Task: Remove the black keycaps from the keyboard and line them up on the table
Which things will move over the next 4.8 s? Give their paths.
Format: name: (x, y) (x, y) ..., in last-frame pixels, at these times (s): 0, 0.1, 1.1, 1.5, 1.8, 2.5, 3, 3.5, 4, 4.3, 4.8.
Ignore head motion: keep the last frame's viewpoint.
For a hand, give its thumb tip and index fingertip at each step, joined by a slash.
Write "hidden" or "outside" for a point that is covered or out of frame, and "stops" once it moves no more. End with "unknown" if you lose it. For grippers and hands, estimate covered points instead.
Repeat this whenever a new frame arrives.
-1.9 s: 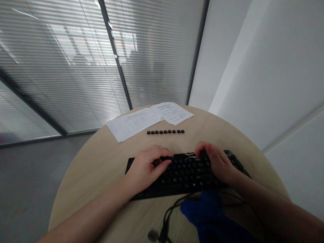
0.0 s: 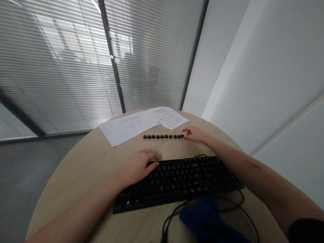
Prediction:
wire keycap puller: (189, 133) (190, 132) (202, 149) (204, 146) (200, 149) (197, 154) stops
left hand: (157, 163)/(159, 163) (157, 163)/(160, 163) (160, 164)/(163, 161) (162, 166)/(165, 164) (162, 168)/(163, 165) (160, 169)/(162, 167) stops
right hand: (184, 137)/(183, 133) (185, 135)/(183, 130) (197, 147)/(199, 152) (200, 145)/(200, 149) (195, 149)/(195, 151) (192, 152)/(194, 157) (191, 155)/(193, 160) (191, 155)/(194, 160) (192, 154)/(193, 160) stops

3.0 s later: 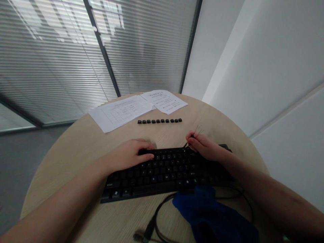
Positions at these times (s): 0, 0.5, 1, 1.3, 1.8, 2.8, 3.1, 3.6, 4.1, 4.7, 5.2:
wire keycap puller: (191, 138) (192, 138) (192, 137) (192, 137) (192, 136) (198, 137) (198, 137) (198, 152) (191, 147) (190, 157) (194, 125)
black keycap: (184, 150) (184, 150) (184, 150) (184, 150) (184, 150) (187, 143) (182, 146) (173, 157) (167, 151) (174, 159) (184, 127)
left hand: (153, 155)/(157, 154) (153, 155)/(156, 153) (153, 155)/(156, 154) (153, 155)/(156, 154) (153, 155)/(156, 153) (152, 155)/(156, 153) (159, 153)/(162, 147) (172, 161)/(174, 157) (165, 154)/(168, 150) (172, 164)/(172, 165) (157, 151)/(154, 152)
right hand: (187, 139)/(188, 144) (186, 139)/(189, 144) (187, 138)/(189, 143) (187, 138)/(189, 143) (187, 136)/(189, 142) (194, 131)/(194, 138) (195, 138)/(193, 142) (193, 158)/(187, 162) (190, 145)/(183, 150) (175, 161)/(171, 156) (187, 129)/(184, 127)

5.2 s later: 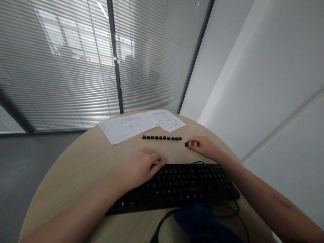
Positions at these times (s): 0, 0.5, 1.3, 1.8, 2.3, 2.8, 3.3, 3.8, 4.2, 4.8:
wire keycap puller: (194, 144) (189, 136) (193, 133) (198, 151) (197, 154) (197, 155) (196, 157) (204, 153) (199, 162) (197, 166)
black keycap: (186, 144) (183, 137) stops
black keycap: hidden hidden hidden hidden (190, 164) (190, 164) (190, 164) (194, 156) (182, 166) (177, 166)
left hand: (163, 164)/(159, 166) (156, 155)/(148, 164) (155, 155)/(148, 164) (155, 160)/(152, 165) (154, 160)/(151, 165) (154, 162)/(151, 167) (155, 162)/(151, 166) (154, 162)/(153, 165) (177, 172)/(180, 167) (173, 168)/(177, 166)
right hand: (187, 147)/(185, 145) (185, 139)/(182, 138) (188, 133)/(187, 132) (198, 145)/(192, 149) (194, 149)/(194, 156) (194, 151)/(194, 159) (190, 159)/(192, 163) (204, 148)/(201, 154) (199, 162)/(193, 166) (198, 163)/(196, 171)

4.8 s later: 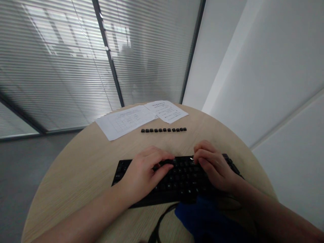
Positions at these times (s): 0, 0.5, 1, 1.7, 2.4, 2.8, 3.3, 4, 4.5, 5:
wire keycap puller: (197, 160) (194, 170) (200, 137) (196, 126) (214, 122) (213, 138) (202, 147) (203, 146) (203, 148) (206, 148)
black keycap: (173, 161) (179, 169) (191, 137) (188, 128) stops
left hand: (170, 164)/(174, 162) (177, 172)/(175, 176) (161, 155)/(159, 158) (152, 152)/(153, 156) (152, 152)/(153, 156) (153, 154)/(153, 157) (154, 155)/(153, 158) (154, 155)/(153, 160) stops
right hand: (198, 157)/(196, 166) (180, 171)/(177, 167) (192, 141)/(190, 139) (191, 129)/(189, 128) (211, 112)/(202, 117) (211, 133)/(207, 138) (200, 141)/(201, 146) (197, 146)/(200, 151) (196, 153)/(200, 157) (206, 143)/(205, 149)

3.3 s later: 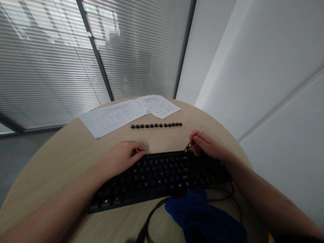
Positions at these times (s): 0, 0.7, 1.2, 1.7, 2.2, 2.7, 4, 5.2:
wire keycap puller: (193, 142) (193, 142) (193, 144) (197, 143) (202, 143) (190, 166) (196, 130) (211, 116)
black keycap: (185, 153) (185, 153) (185, 153) (187, 150) (181, 146) (165, 165) (185, 130) (184, 124)
left hand: (144, 152)/(144, 155) (144, 153)/(144, 157) (144, 152)/(143, 157) (145, 153)/(144, 158) (153, 157)/(155, 155) (162, 167)/(167, 167) (149, 154)/(150, 149) (142, 148)/(141, 150)
right hand: (190, 136)/(192, 142) (188, 141)/(191, 146) (186, 148)/(191, 152) (196, 138)/(195, 144) (202, 143)/(196, 145) (185, 175)/(181, 172) (185, 134)/(183, 130) (209, 105)/(198, 113)

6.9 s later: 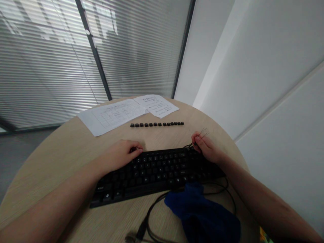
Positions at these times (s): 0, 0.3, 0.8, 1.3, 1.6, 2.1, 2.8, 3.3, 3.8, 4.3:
wire keycap puller: (196, 141) (196, 141) (197, 140) (195, 143) (197, 142) (207, 136) (191, 167) (191, 161) (191, 173) (205, 136)
black keycap: (188, 149) (188, 149) (188, 149) (188, 149) (189, 148) (193, 140) (169, 167) (167, 168) (174, 171) (192, 134)
left hand: (142, 149)/(141, 155) (142, 149)/(141, 155) (142, 150)/(140, 156) (142, 150)/(141, 156) (142, 150)/(141, 156) (142, 150)/(141, 156) (166, 169)/(170, 168) (166, 168)/(170, 167) (173, 175)/(172, 178) (145, 151)/(146, 150)
right hand: (194, 137)/(194, 145) (193, 137)/(193, 144) (195, 134)/(195, 142) (192, 143)/(193, 148) (193, 143)/(193, 147) (208, 130)/(204, 136) (188, 176)/(184, 173) (191, 162)/(192, 169) (178, 172)/(174, 167) (190, 138)/(188, 135)

